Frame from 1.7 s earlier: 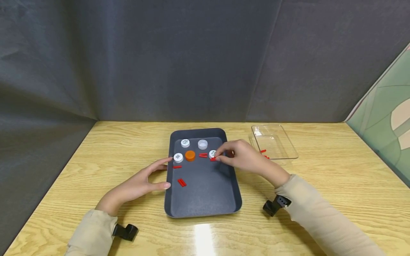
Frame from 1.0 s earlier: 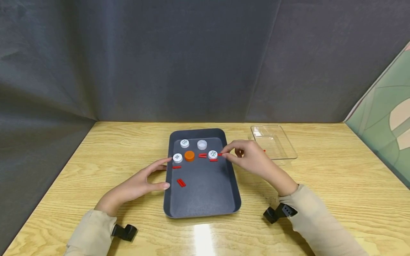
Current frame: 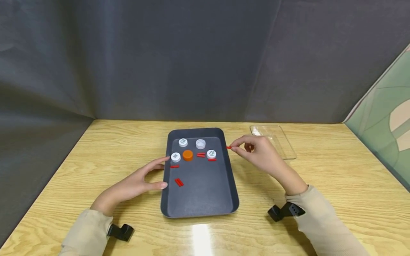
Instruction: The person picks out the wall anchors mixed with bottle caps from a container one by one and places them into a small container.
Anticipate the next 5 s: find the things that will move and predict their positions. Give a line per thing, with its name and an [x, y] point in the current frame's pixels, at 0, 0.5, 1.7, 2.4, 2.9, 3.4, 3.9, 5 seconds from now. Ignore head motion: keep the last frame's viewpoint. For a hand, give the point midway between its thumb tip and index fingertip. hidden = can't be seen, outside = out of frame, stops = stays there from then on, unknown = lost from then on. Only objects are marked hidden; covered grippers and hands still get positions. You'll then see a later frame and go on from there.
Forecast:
red wall anchor: [229, 147] [234, 145] [253, 137] [259, 136] [262, 137] [259, 149] stops
right hand: [236, 149] [241, 146] [258, 139] [266, 137] [268, 138] [268, 138] [268, 138] [252, 142]

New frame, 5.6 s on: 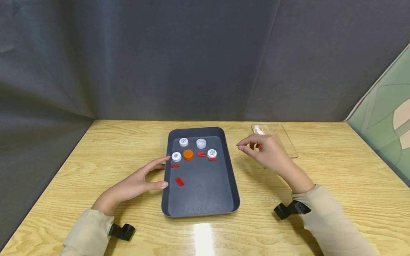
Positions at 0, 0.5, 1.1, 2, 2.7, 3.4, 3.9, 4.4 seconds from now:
right hand: [244, 147] [234, 153] [226, 154] [214, 157] [213, 162] [216, 164] [213, 158] unknown

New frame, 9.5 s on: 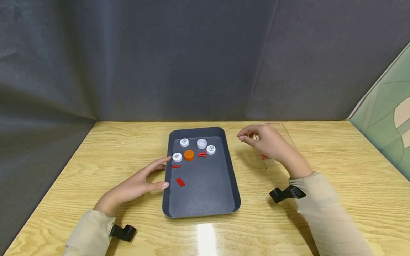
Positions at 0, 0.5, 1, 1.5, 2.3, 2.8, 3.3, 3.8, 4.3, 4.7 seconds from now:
red wall anchor: [182, 182] [182, 182] [182, 182] [182, 182] [182, 182] [181, 181] [181, 182] [183, 179] [192, 173] [202, 163]
right hand: [243, 138] [234, 144] [222, 153] [206, 165] [188, 181] [185, 184] [184, 184] [187, 181] [196, 175] [206, 166]

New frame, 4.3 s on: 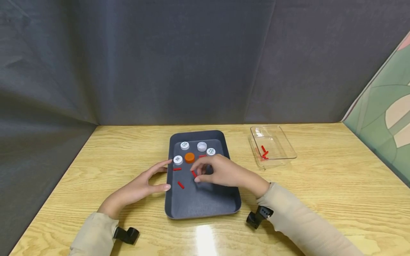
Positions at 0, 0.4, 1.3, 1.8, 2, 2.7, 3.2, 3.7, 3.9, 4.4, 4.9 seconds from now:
red wall anchor: [194, 174] [204, 164] [225, 144] [239, 136] [244, 134] [258, 131] [259, 133] [260, 133] [261, 134] [262, 152] [262, 152]
right hand: [198, 177] [208, 167] [229, 146] [243, 138] [248, 136] [262, 133] [264, 135] [264, 135] [264, 135] [263, 133] [255, 134]

